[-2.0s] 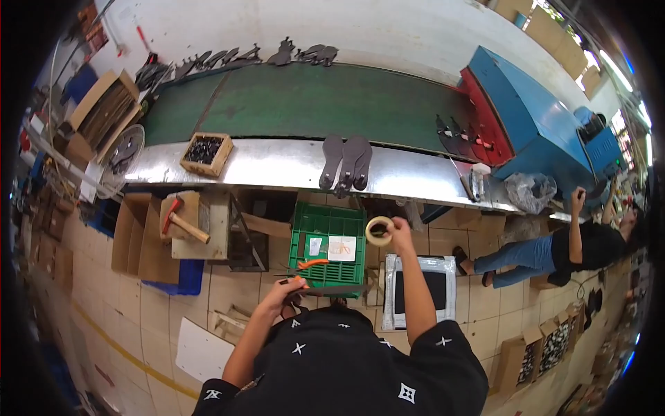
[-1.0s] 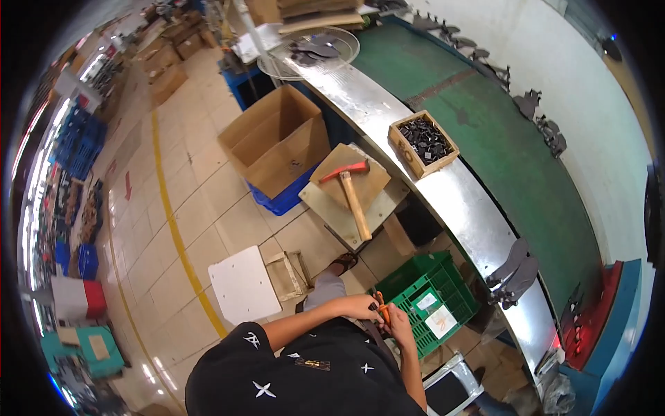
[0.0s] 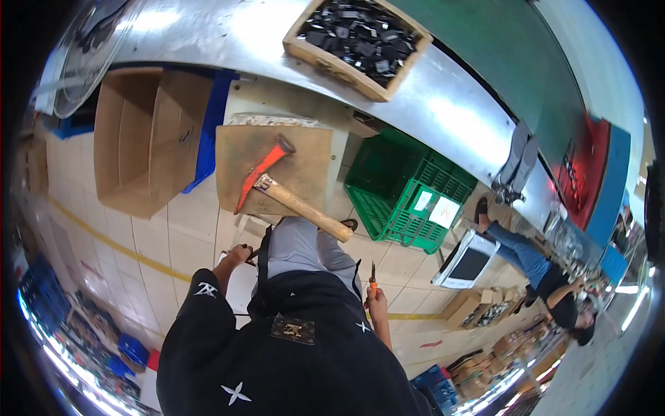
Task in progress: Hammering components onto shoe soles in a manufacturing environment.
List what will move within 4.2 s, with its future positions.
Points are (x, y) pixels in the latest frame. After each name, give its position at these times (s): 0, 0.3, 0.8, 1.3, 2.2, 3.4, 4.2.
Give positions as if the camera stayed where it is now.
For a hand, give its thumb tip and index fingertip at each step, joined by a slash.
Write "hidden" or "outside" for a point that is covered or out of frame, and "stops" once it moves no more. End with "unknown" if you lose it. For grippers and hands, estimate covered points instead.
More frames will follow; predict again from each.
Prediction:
orange-handled pliers: (373, 284) (380, 286) (363, 379) (315, 376) (320, 333) (320, 347) (314, 352)
dark gray heeled shoe sole: (249, 255) (241, 237) (250, 185) (234, 318) (282, 317) (280, 331) (277, 338)
white-topped wooden stool: (241, 286) (228, 270) hidden hidden hidden hidden hidden
left hand: (250, 252)/(248, 255) (241, 230)/(242, 240) (220, 182)/(222, 180) (251, 318)/(252, 309) (307, 320)/(298, 318) (296, 335)/(292, 338) (295, 337)/(286, 338)
right hand: (369, 285)/(367, 291) (372, 292)/(367, 293) (361, 372)/(359, 362) (323, 355)/(316, 348) (319, 330)/(327, 323) (312, 351)/(324, 335) (301, 359)/(318, 348)

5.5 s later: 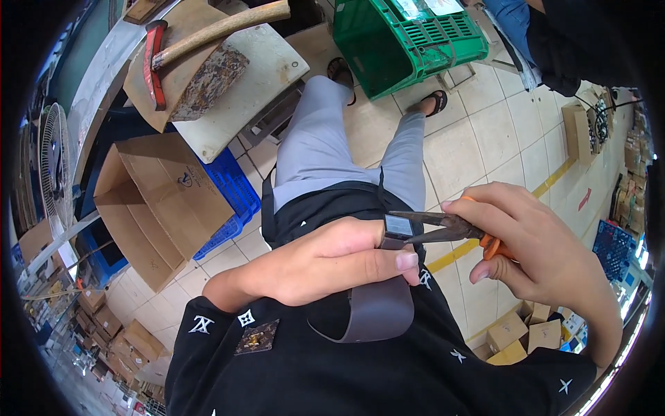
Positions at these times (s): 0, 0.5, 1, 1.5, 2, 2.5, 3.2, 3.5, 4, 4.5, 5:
orange-handled pliers: (459, 227) (469, 259) (544, 185) (355, 18) outside outside stops
dark gray heeled shoe sole: (379, 296) (372, 316) (366, 295) (297, 220) (239, 228) (431, 56) outside stops
left hand: (409, 259)/(410, 281) (399, 304)/(402, 295) (384, 280)/(380, 253) (243, 164)/(268, 167) (162, 186)/(186, 179) (363, 30)/(375, 40) (275, 167)/(275, 160) (278, 213)/(281, 215) (257, 204)/(259, 212) (252, 168)/(250, 174) (260, 188)/(261, 189)
right hand: (466, 283)/(456, 210) (465, 308)/(465, 247) (541, 237)/(521, 179) (363, 11)/(352, 12) outside (405, 211)/(407, 199) (404, 181)/(406, 189) (353, 170)/(355, 168) (341, 188)/(338, 186) outside unknown

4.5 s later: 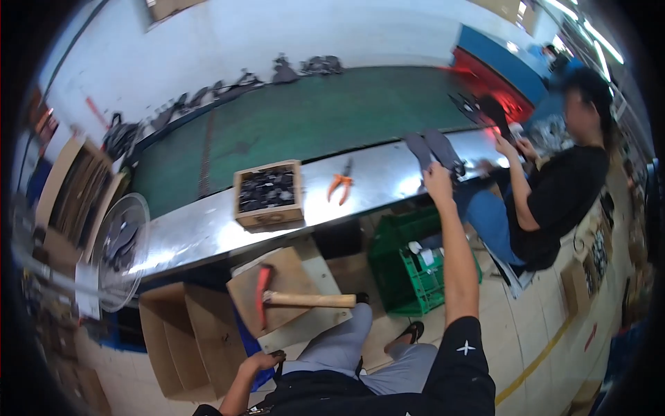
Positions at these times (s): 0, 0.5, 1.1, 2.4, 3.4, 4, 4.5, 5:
red hammer with wooden handle: (294, 300) (294, 300) (280, 299) (414, 324) (402, 346) (381, 346) (309, 268) (296, 251)
dark gray heeled shoe sole: (421, 154) (343, 302) (276, 372) (252, 316) (252, 316) (252, 316) (273, 313) (279, 324)
small black heel tip: hidden hidden hidden hidden (312, 360) (306, 352) (269, 290) (265, 282)
left hand: (282, 361)/(277, 363) (285, 376)/(284, 375) (285, 361)/(272, 327) (250, 200)/(249, 197) (307, 363)/(307, 349) (298, 355)/(308, 353) (265, 271)/(260, 259) (270, 286)/(264, 275)
right hand: (414, 170)/(423, 169) (412, 277)/(401, 280) (307, 311)/(312, 297) (392, 329)/(386, 336) (333, 371)/(329, 349) (305, 370)/(308, 347) (277, 298)/(274, 288) (268, 282)/(272, 281)

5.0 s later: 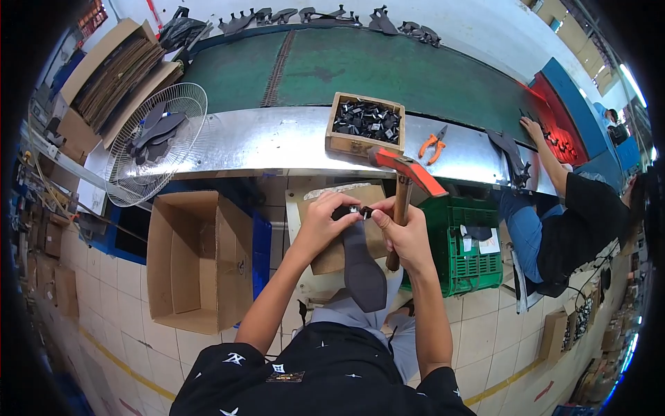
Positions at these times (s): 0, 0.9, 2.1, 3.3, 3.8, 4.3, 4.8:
red hammer with wooden handle: (402, 192) (374, 188) (371, 223) (393, 214) (356, 223) (372, 244) (372, 244)
dark gray heeled shoe sole: (361, 262) (360, 263) (361, 264) (365, 258) (377, 365) (426, 382) (455, 400)
small black heel tip: (366, 212) (357, 206) hidden hidden (391, 324) (425, 365) (446, 391)
left hand: (358, 218)/(354, 205) (360, 220)/(356, 205) (352, 217)/(355, 204) (352, 234)/(346, 190) (384, 342)/(376, 336) (413, 384)/(411, 379) (436, 405)/(431, 406)
right hand: (372, 213)/(371, 213) (363, 209)/(365, 202) (374, 255)/(386, 216) (389, 247)/(395, 219) (377, 244)/(372, 217) (452, 367)/(408, 355) (476, 395)/(436, 388)

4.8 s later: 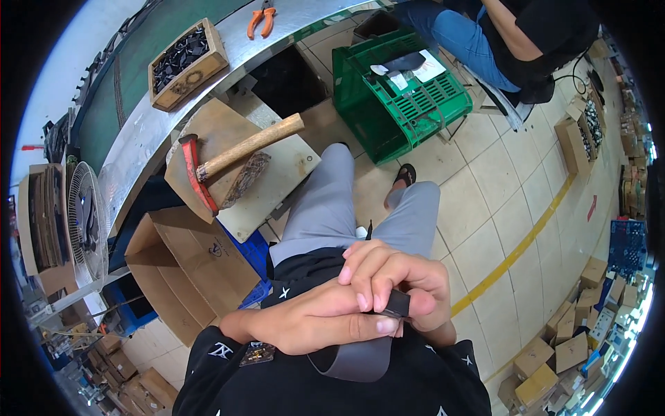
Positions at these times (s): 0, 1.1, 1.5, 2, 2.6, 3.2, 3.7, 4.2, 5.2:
red hammer with wooden handle: (234, 154) (234, 154) (234, 154) (234, 154) (234, 154) (234, 154) (234, 154) (234, 154) (273, 155)
dark gray heeled shoe sole: (364, 345) (374, 352) (374, 341) (373, 317) (351, 338) (336, 306) (130, 206) (71, 196) (71, 196)
dark gray heeled shoe sole: outside outside outside outside outside outside outside outside (220, 233)
small black heel tip: (396, 303) (409, 313) (405, 295) (396, 265) hidden hidden hidden hidden hidden
left hand: (390, 331)/(399, 326) (396, 331)/(401, 326) (403, 317)/(407, 317) (393, 285)/(393, 298) (361, 310)/(385, 296) (343, 269)/(373, 255) (91, 205)/(94, 191) (135, 277)/(127, 270) (172, 206)/(157, 188)
right hand: (442, 308)/(373, 304) (452, 322)/(386, 317) (458, 315)/(375, 281) (415, 276)/(374, 244) (374, 291)/(340, 276) (343, 253)/(324, 232) (322, 91)/(318, 64) outside (317, 151)/(295, 130)

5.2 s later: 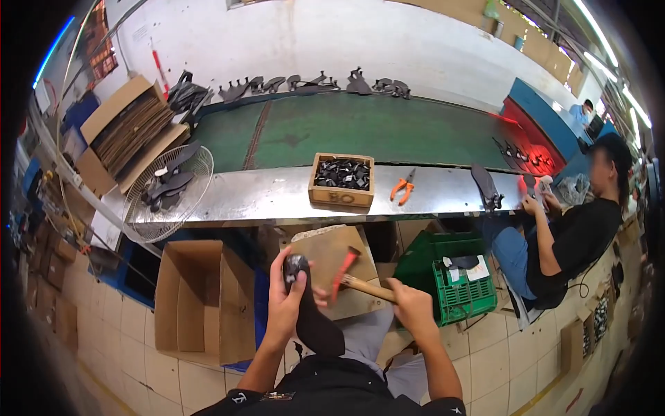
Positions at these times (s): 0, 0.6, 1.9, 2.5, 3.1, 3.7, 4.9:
red hammer with wooden handle: (362, 285) (446, 361) (431, 280) (359, 225) (341, 241) (362, 243) (363, 251)
dark gray heeled shoe sole: (312, 312) (323, 266) (323, 266) (348, 289) stops
small black heel tip: hidden hidden (380, 292) (338, 239) hidden hidden hidden
left hand: (303, 274)/(291, 251) (332, 175)/(325, 167) (373, 297)/(369, 266) (338, 251)/(334, 242) (338, 254)/(336, 241) (336, 254)/(336, 243) (337, 271)/(335, 246)
right hand: (391, 300)/(388, 279) (438, 355)/(426, 360) (386, 294)/(387, 286) (345, 243)/(347, 234) (348, 251)/(347, 241) (359, 269)/(362, 245) (363, 274)/(366, 248)

